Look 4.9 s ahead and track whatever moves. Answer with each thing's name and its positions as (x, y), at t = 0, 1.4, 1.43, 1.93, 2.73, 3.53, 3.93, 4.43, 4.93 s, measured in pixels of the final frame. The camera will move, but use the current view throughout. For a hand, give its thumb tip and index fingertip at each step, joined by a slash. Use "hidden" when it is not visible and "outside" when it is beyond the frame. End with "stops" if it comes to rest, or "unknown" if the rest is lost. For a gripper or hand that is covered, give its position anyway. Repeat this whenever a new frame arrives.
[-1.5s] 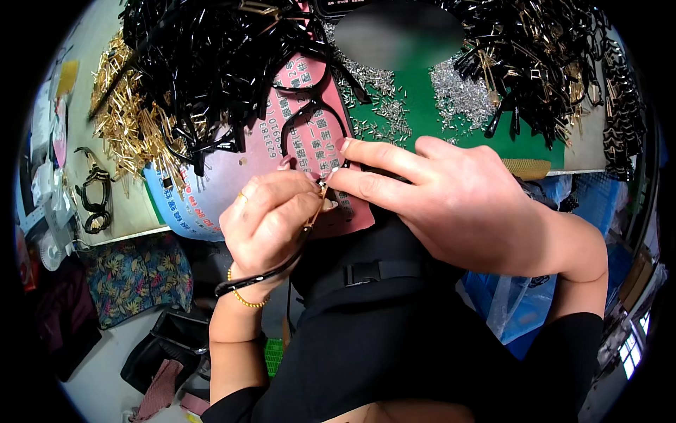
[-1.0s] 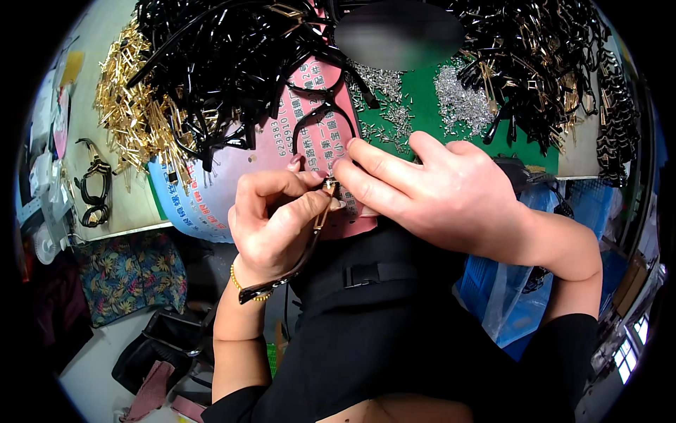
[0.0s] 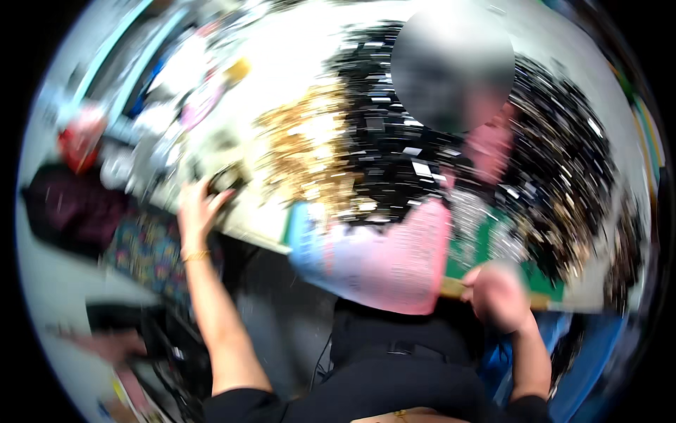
black and blue electric screwdriver: hidden (585, 337) (586, 329) (585, 337) hidden (562, 267) (544, 284) (516, 307) (510, 303)
black and gold temple arm: hidden hidden hidden hidden hidden hidden hidden (476, 290) (472, 308)
left hand: (226, 191)/(209, 177) (633, 248)/(633, 222) (631, 244)/(631, 222) (636, 236)/(639, 200) (505, 290)/(508, 282) (490, 278)/(504, 260) (459, 283)/(471, 266) (450, 298)/(468, 280) (445, 313)/(446, 315)
right hand: (480, 283)/(467, 282) (614, 314)/(608, 322) (614, 305)/(609, 315) (615, 313)/(612, 310) (551, 265)/(565, 267) (547, 264)/(555, 254) (574, 252)/(581, 250) (490, 302)/(495, 294) (492, 305)/(497, 295)

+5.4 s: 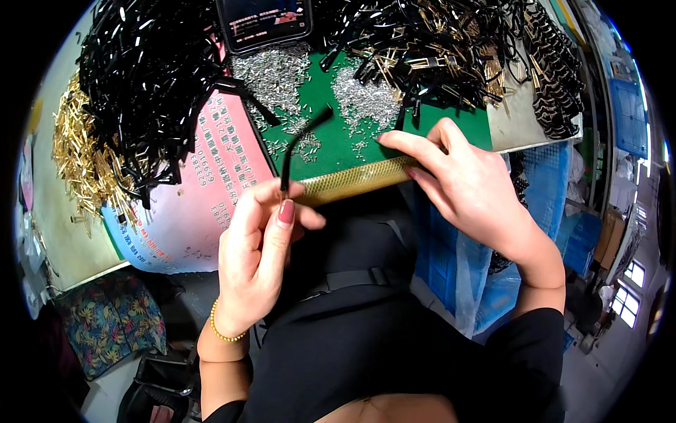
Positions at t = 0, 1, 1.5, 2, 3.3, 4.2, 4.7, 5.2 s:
black and blue electric screwdriver: hidden hidden hidden hidden (427, 244) (297, 93) (506, 170) (463, 145)
black and gold temple arm: (293, 146) (306, 125) (323, 109) (322, 119) (330, 122) (65, 228) (45, 262) (332, 261)
black and gold temple arm: hidden hidden hidden hidden hidden hidden (461, 149) (407, 145)
left hand: (287, 210)/(293, 188) (300, 191)/(311, 172) (322, 181)/(330, 163) (312, 184)/(320, 166) (306, 181)/(304, 158) (80, 233)/(73, 225) (55, 252)/(50, 236) (324, 224)/(331, 200)
right hand: (417, 169)/(393, 143) (412, 161)/(379, 134) (411, 162)/(377, 136) (412, 164)/(372, 130) (363, 197)/(335, 162) (262, 111)/(281, 95) (465, 190)/(443, 128) (436, 141)/(439, 139)

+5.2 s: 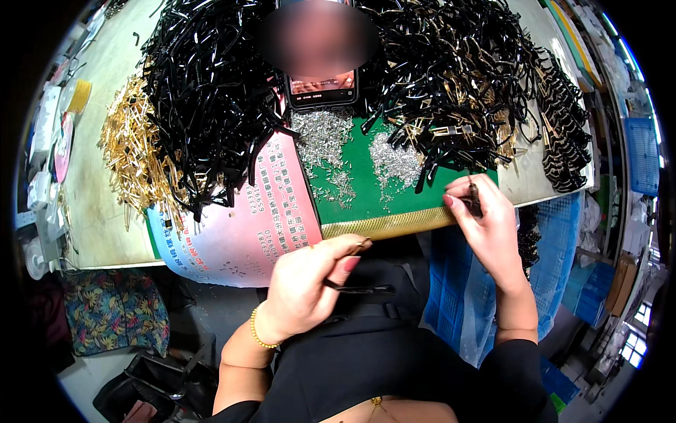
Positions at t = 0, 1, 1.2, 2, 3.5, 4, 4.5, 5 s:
black and blue electric screwdriver: (474, 203) (429, 219) (427, 224) (418, 249) (511, 114) (399, 281) hidden hidden
black and gold temple arm: (357, 289) (357, 262) (348, 248) (361, 252) (287, 209) (258, 202) (184, 201) (187, 150)
black and gold temple arm: (427, 202) (346, 194) (340, 181) (356, 177) (264, 165) (218, 165) hidden hidden
black eyeglass frame front: hidden hidden hidden hidden (495, 68) (308, 224) stops
left hand: (355, 258)/(363, 239) (340, 241)/(346, 226) (334, 233)/(343, 216) (350, 233)/(352, 214) (279, 208)/(281, 182) (259, 212)/(265, 186) (249, 203)/(257, 183) (248, 170)/(250, 157)
right hand: (452, 199)/(455, 197) (424, 228)/(416, 202) (426, 228)/(402, 205) (403, 249)/(371, 210) (493, 27)/(492, 49) (349, 239)/(357, 246) (403, 225)/(368, 197) (402, 224)/(353, 187)

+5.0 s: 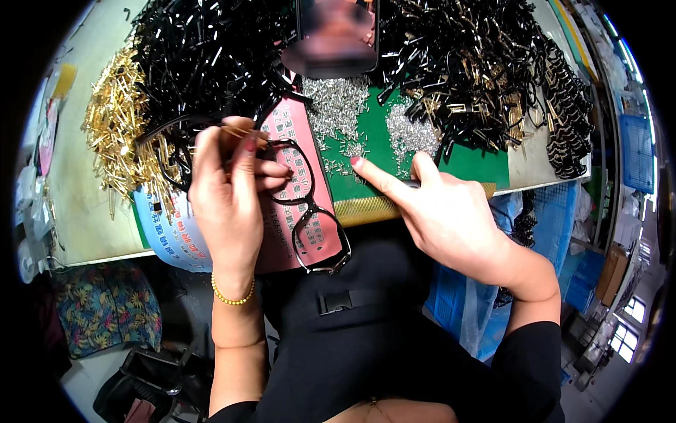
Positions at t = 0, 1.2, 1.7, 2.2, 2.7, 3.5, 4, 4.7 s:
black and gold temple arm: (180, 123) (299, 149) (292, 147) (305, 150) (218, 82) (236, 211) (258, 283) (284, 292)
black and gold temple arm: hidden (261, 133) (259, 129) (273, 141) (197, 147) (90, 168) stops
black eyeglass frame front: (311, 205) (310, 255) (315, 253) (312, 256) (293, 185) (293, 182) (293, 144) (296, 144)
left hand: (249, 144)/(251, 130) (292, 176)/(291, 175) (293, 174)/(295, 173) (291, 174)/(299, 171) (233, 117)/(226, 76) (271, 269)/(266, 271) (301, 231)/(295, 229) (292, 228)/(297, 226)
right hand: (413, 203)/(364, 163) (379, 208)/(325, 186) (375, 206)/(318, 183) (352, 193)/(328, 165) (414, 202)/(377, 173) (411, 205)/(363, 166) (388, 233)/(330, 209) (378, 227)/(326, 207)

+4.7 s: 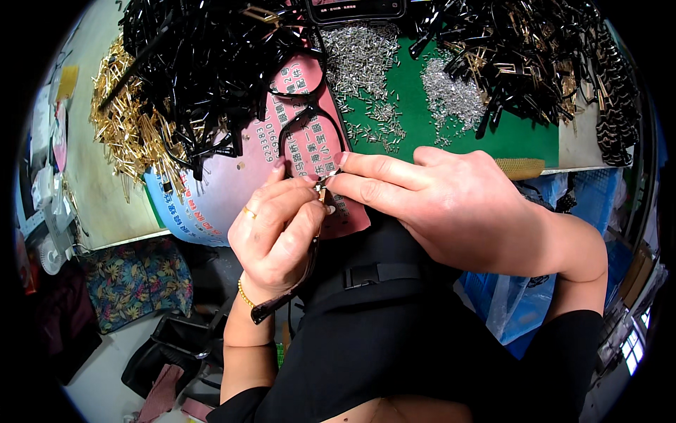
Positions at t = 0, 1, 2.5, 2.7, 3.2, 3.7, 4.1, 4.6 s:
black and blue electric screwdriver: hidden (504, 175) (571, 156) (563, 153) (523, 249) (502, 225) (468, 235) hidden
black and gold temple arm: (296, 283) (267, 270) (93, 208) stops
black eyeglass frame front: (311, 106) (310, 104) (112, 223) stops
black and gold temple arm: hidden hidden (545, 132) (533, 130) (476, 233) (441, 216) (429, 236) (371, 109)
left hand: (312, 202)/(316, 202) (313, 197)/(308, 193) (495, 20)/(491, 10) (482, 14)/(477, 3) (477, 201)/(489, 203) (404, 229)/(436, 199) (404, 241)/(407, 233) (366, 189)/(375, 151)
right hand: (412, 203)/(349, 179) (382, 196)/(356, 170) (536, 141)/(543, 114) (525, 140)/(531, 105) (475, 266)/(474, 249) (449, 231)/(467, 221) (446, 245)/(461, 224) (478, 178)/(452, 150)

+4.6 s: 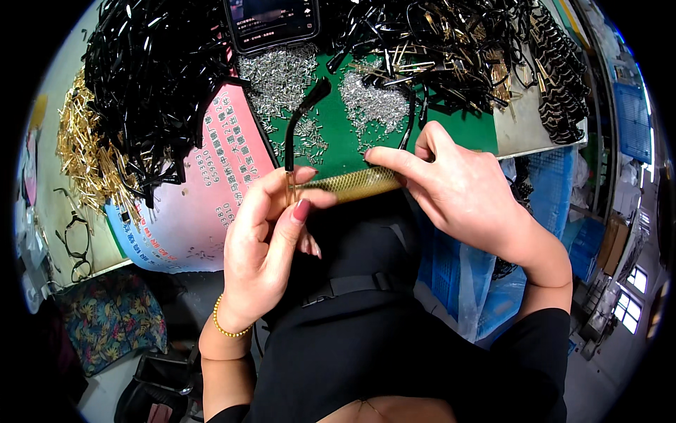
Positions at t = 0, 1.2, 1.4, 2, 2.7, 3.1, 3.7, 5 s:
black and blue electric screwdriver: hidden (432, 250) (360, 196) (380, 191) (407, 186) (423, 204) (392, 247) hidden
black and gold temple arm: (294, 127) (335, 124) (326, 138) (147, 166) (54, 204) (319, 307) (333, 325) (246, 259)
black and gold temple arm: hidden hidden hidden hidden (354, 186) (352, 208) (346, 251) (305, 130)
left hand: (296, 203)/(302, 166) (301, 195)/(300, 159) (281, 197)/(275, 161) (91, 214)/(91, 195) (69, 214)/(69, 200) (320, 229)/(324, 211) (316, 256)/(325, 235) (315, 191)/(322, 182)
right hand: (410, 178)/(379, 155) (358, 205)/(339, 175) (351, 206)/(325, 152) (251, 115)/(226, 107) (357, 216)/(338, 189) (380, 228)/(357, 207) (371, 260)/(381, 239) (421, 173)/(391, 145)

